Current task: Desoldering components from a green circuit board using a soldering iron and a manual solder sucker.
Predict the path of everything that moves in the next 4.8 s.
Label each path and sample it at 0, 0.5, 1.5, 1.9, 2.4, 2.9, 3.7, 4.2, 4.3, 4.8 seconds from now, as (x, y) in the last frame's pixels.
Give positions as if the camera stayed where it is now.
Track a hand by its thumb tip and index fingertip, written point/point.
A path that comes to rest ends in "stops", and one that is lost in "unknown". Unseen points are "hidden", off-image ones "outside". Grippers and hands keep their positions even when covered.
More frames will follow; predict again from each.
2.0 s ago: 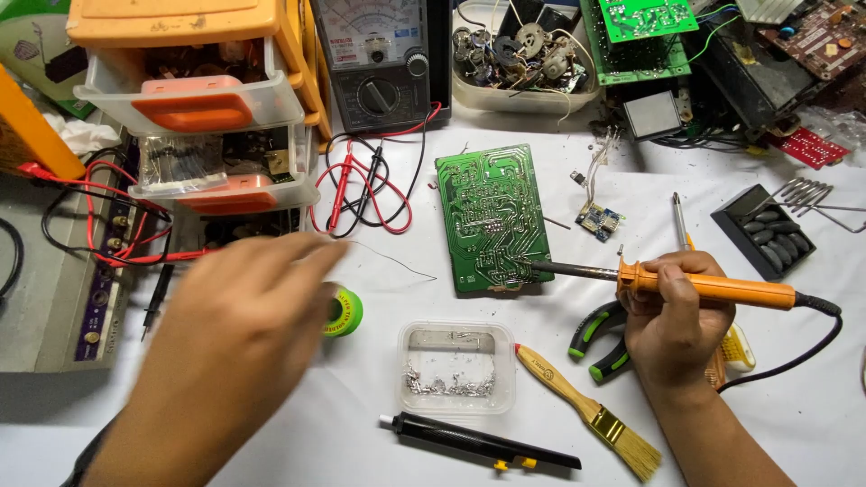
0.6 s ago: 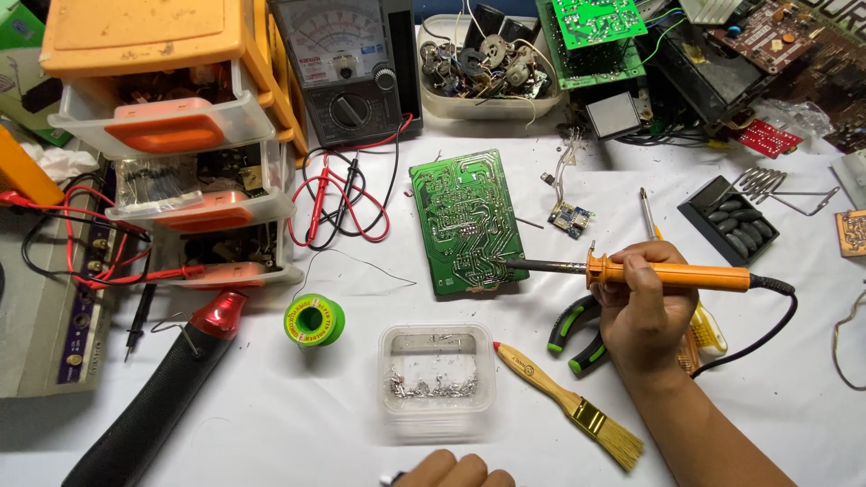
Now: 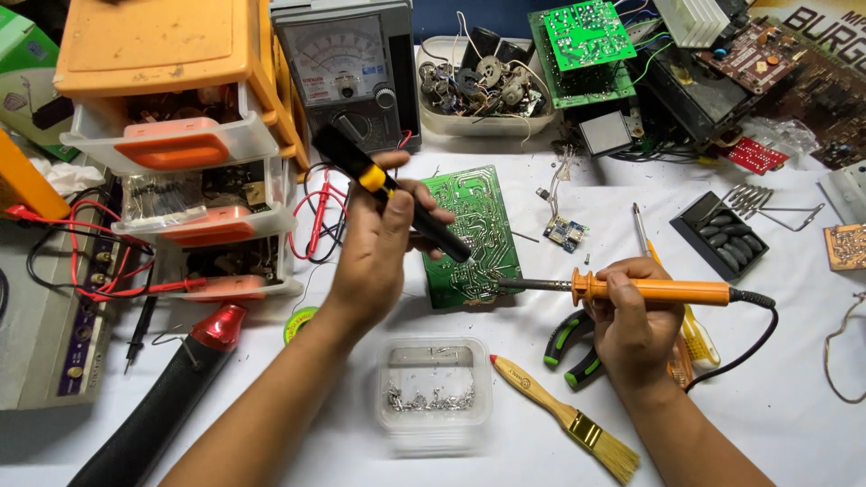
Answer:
black and yellow solder sucker: (395, 193) (400, 213) (405, 218) (408, 217) (405, 214) (400, 211) (413, 232) stops
left hand: (399, 197)/(403, 166) (416, 222)/(417, 187) (426, 231)/(425, 213) (424, 227)/(425, 211) (428, 229)/(433, 214) (420, 225)/(424, 214) (441, 248)/(436, 227) stops

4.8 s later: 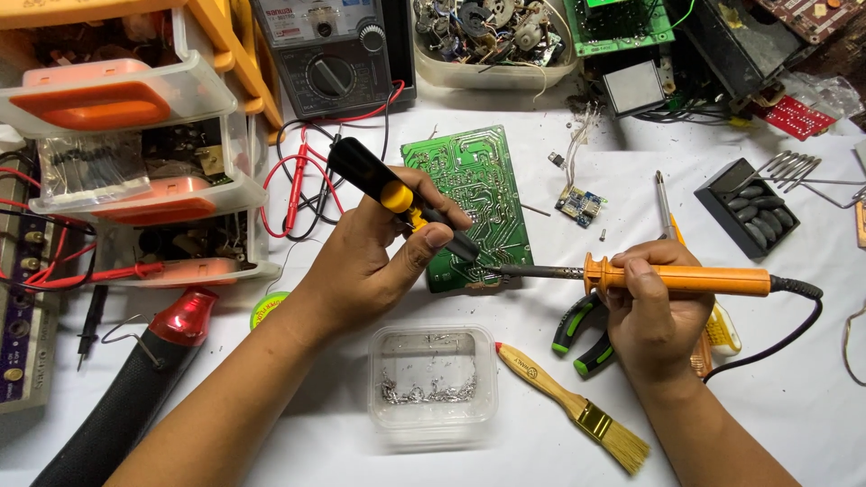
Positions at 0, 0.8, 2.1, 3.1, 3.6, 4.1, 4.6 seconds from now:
black and yellow solder sucker: (409, 210) (423, 225) (327, 204) (423, 278) (447, 258) (411, 282) (453, 271)
left hand: (442, 230)/(438, 207) (455, 248)/(453, 218) (132, 203)/(348, 239) (460, 309)/(471, 304) (478, 280)/(476, 284) (452, 280)/(432, 329) (431, 261)/(472, 258)
right hand: (636, 263)/(621, 269) (634, 263)/(620, 268) (654, 258)/(637, 263) stops

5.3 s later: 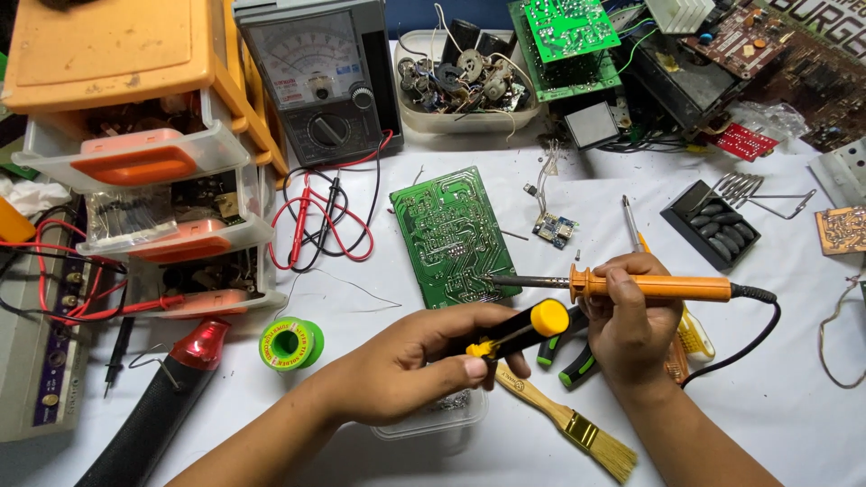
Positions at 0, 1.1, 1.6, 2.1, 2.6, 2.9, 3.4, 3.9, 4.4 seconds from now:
black and yellow solder sucker: (490, 341) (448, 401) (446, 333) (428, 324) (407, 277) (362, 224) (407, 249) (392, 239) (383, 249)
left hand: (485, 362)/(526, 325) (431, 385)/(433, 421) (442, 323)/(466, 345) (421, 301)/(448, 319) (406, 271)/(429, 253) (350, 225)/(368, 198) (425, 258)/(415, 233) (411, 247)/(399, 221) (405, 260)/(380, 194)
right hand: (616, 274)/(603, 280) (615, 273)/(602, 279) (616, 273)/(603, 279) (617, 274)/(603, 280) (630, 271)/(619, 272) (632, 274)/(619, 271) (636, 271)/(623, 271) (631, 276)/(615, 277) (605, 281)/(592, 288)

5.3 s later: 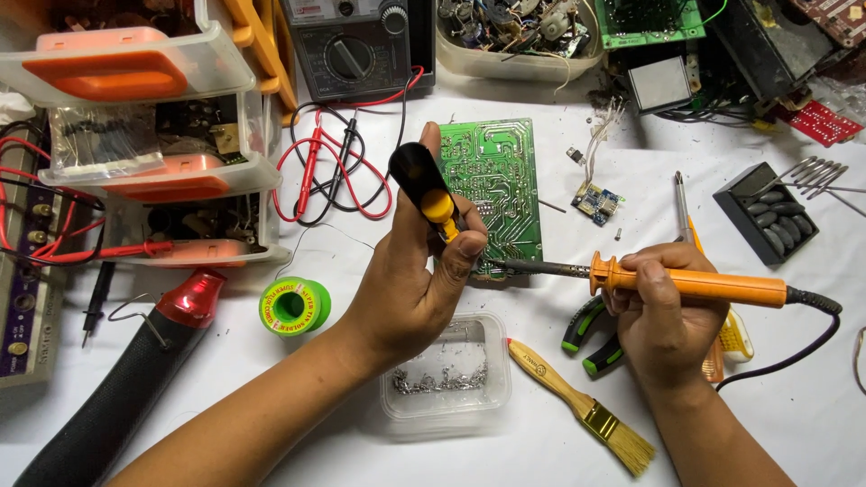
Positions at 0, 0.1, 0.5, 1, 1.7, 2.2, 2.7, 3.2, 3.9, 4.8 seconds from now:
orange soldering iron: (637, 277) (643, 275) (644, 288) (625, 304) (640, 281) (640, 264) (653, 272) (646, 275) (683, 265) (641, 265)
black and yellow solder sucker: (441, 214) (440, 212) (409, 196) (417, 197) (421, 198) (431, 199) (422, 197) (395, 183) (376, 177) (399, 187)
left hand: (472, 237)/(429, 137) (471, 237)/(426, 134) (441, 220)/(413, 148) (448, 220)/(424, 148) (453, 220)/(430, 150) (462, 223)/(439, 150) (455, 220)/(430, 147) (425, 203)/(399, 131) (414, 186)/(381, 130) (431, 203)/(394, 142)
right hand: (650, 264)/(632, 269) (655, 261)/(636, 266) (658, 274)/(641, 277) (634, 293)/(625, 293) (653, 267)/(636, 271) (651, 245)/(633, 255) (662, 256)/(644, 261) (658, 263)/(642, 266) (697, 252)/(678, 256) (651, 252)/(635, 255)

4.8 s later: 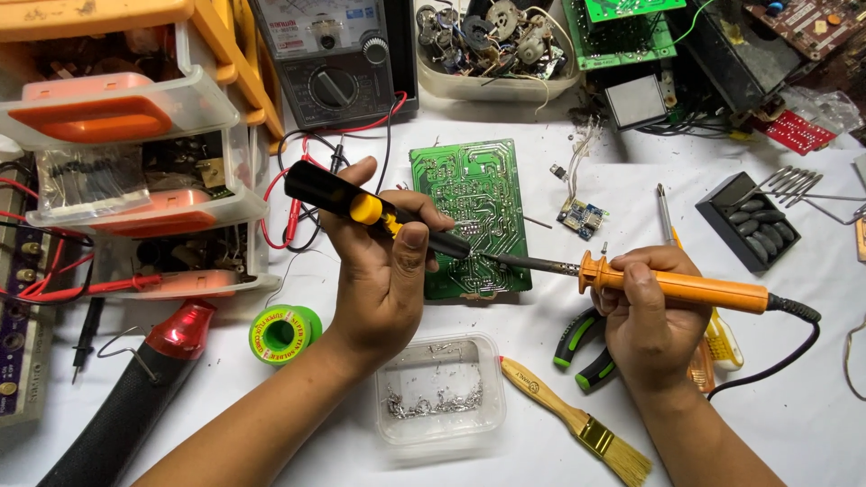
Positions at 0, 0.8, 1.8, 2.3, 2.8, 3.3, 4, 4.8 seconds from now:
orange soldering iron: (626, 279) (626, 280) (627, 280) (631, 279) (666, 278) stops
black and yellow solder sucker: (382, 215) (394, 209) (408, 208) (403, 204) (383, 255) (365, 481) (366, 402) (339, 408)
left hand: (413, 230)/(376, 171) (426, 224)/(397, 169) (439, 227)/(419, 176) (433, 222)/(416, 179) (396, 291)/(407, 245) outside/(390, 465) (381, 445)/(388, 385) (272, 440)/(345, 419)
right hand: (635, 266)/(621, 269) (636, 266)/(621, 269) (636, 267)/(622, 271) (643, 265)/(627, 271) (684, 265)/(666, 270) (682, 268)/(666, 273) stops

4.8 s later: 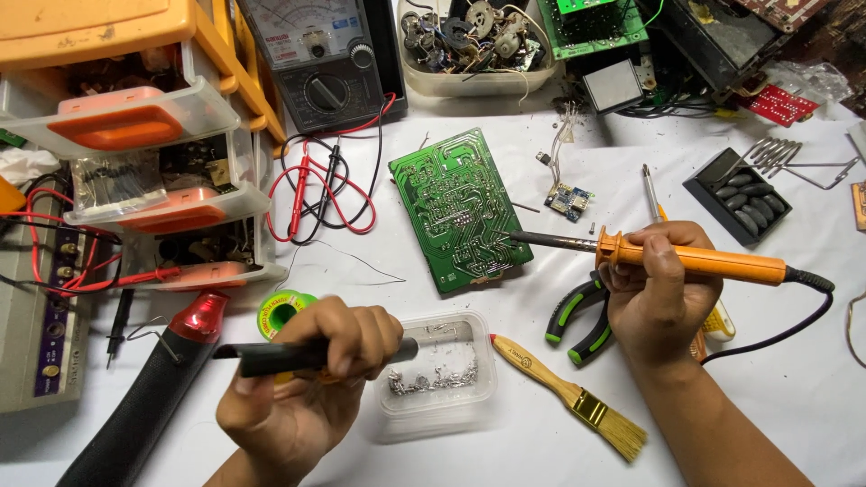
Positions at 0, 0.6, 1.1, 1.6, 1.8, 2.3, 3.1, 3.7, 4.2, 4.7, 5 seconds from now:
black and yellow solder sucker: (322, 354) (331, 338) (320, 319) (268, 345) (317, 412) (265, 399) hidden hidden (336, 332) stops
thin solder wire: (345, 252) (345, 252) (345, 252) (345, 252) (345, 252) (345, 252) (393, 269) (453, 218) (445, 214) stops
left hand: (260, 370)/(331, 369) (357, 358)/(356, 330) (163, 333)/(315, 344) (295, 373)/(278, 299) (339, 427)/(345, 372) (314, 391)/(296, 351) (354, 270)/(364, 278) (439, 224)/(437, 222) (434, 232)/(428, 227) (428, 226)/(425, 223) (426, 225)/(421, 222)
right hand: (654, 241)/(640, 247) (657, 242)/(644, 247) (657, 242)/(642, 247) (661, 242)/(646, 247) (658, 242)/(644, 246) (655, 241)/(641, 246) (656, 237)/(642, 240) (647, 233)/(630, 240) (640, 241)/(627, 243) (642, 241)/(628, 243) (664, 226)/(650, 231)

